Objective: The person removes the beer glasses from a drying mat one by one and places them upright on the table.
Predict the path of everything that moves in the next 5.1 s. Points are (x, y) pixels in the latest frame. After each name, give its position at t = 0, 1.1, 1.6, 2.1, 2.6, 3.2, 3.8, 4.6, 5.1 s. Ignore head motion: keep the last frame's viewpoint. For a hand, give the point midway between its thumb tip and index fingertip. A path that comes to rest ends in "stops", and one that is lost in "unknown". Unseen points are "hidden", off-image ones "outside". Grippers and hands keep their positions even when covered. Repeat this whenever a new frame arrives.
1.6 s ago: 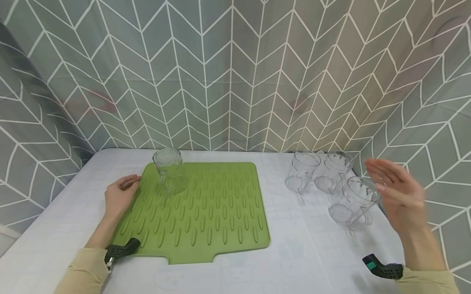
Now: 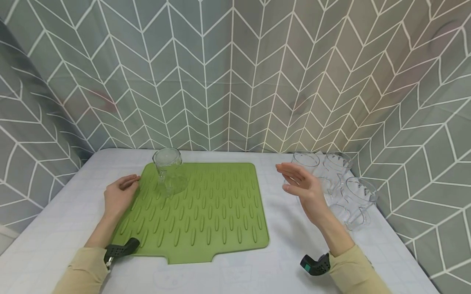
right hand: (282, 177) (237, 176) (224, 176) (211, 176) (199, 174) (187, 172) (178, 172) (172, 161) (166, 158)

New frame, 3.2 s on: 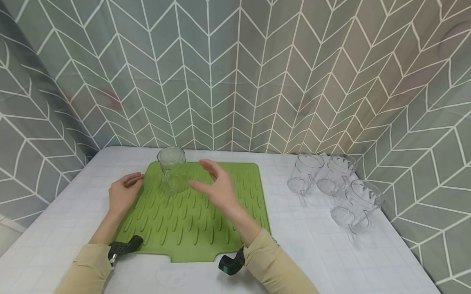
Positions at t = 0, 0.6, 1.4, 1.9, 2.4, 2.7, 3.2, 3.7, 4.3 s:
right hand: (191, 172) (183, 171) (177, 160) (171, 156) (168, 156) (169, 157) (171, 158) (172, 158) (176, 158)

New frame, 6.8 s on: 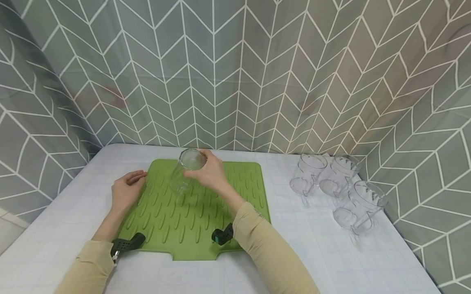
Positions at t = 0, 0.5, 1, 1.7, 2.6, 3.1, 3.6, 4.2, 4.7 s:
clear beer mug with handle: (187, 171) (189, 170) (190, 170) (195, 172) (202, 173) (203, 174) (203, 175) (205, 176) (207, 178)
right hand: (187, 163) (191, 164) (192, 164) (200, 166) (208, 173) (210, 176) (213, 177) (217, 178) (221, 179)

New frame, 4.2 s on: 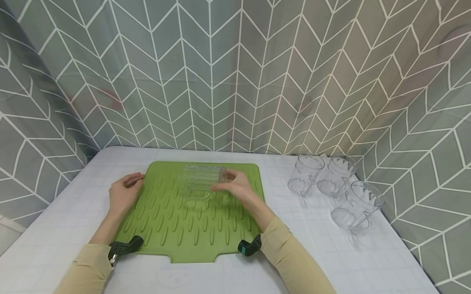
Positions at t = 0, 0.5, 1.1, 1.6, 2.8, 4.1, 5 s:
clear beer mug with handle: (203, 178) (205, 180) (206, 181) (209, 181) (224, 184) (232, 189) (232, 188)
right hand: (215, 180) (219, 181) (221, 182) (226, 182) (242, 184) (248, 189) (248, 188)

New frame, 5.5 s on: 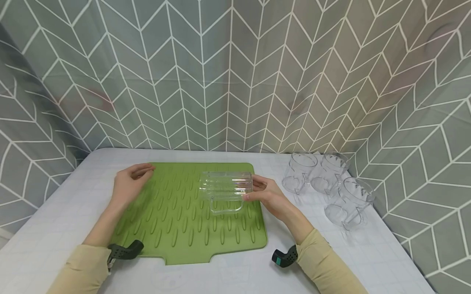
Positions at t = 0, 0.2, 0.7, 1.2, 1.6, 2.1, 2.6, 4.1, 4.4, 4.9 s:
left hand: (147, 168) (158, 170) (179, 179) (196, 195) (197, 196) (198, 197) (198, 197) (194, 188) stops
right hand: (243, 187) (243, 187) (243, 186) (242, 186) (242, 187) (241, 188) (241, 188) (234, 193) (232, 195) (229, 199)

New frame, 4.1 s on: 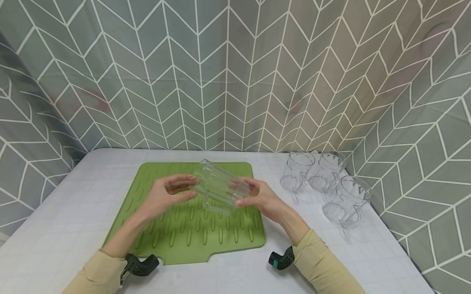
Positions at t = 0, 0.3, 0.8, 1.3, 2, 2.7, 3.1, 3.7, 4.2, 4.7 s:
clear beer mug with handle: (222, 186) (221, 187) (219, 187) (218, 189) (219, 191) (221, 194) (222, 195) stops
left hand: (191, 187) (192, 187) (194, 189) (198, 191) (201, 194) (203, 195) (204, 196) stops
right hand: (232, 193) (230, 195) (227, 198) (225, 202) (222, 206) (221, 204) stops

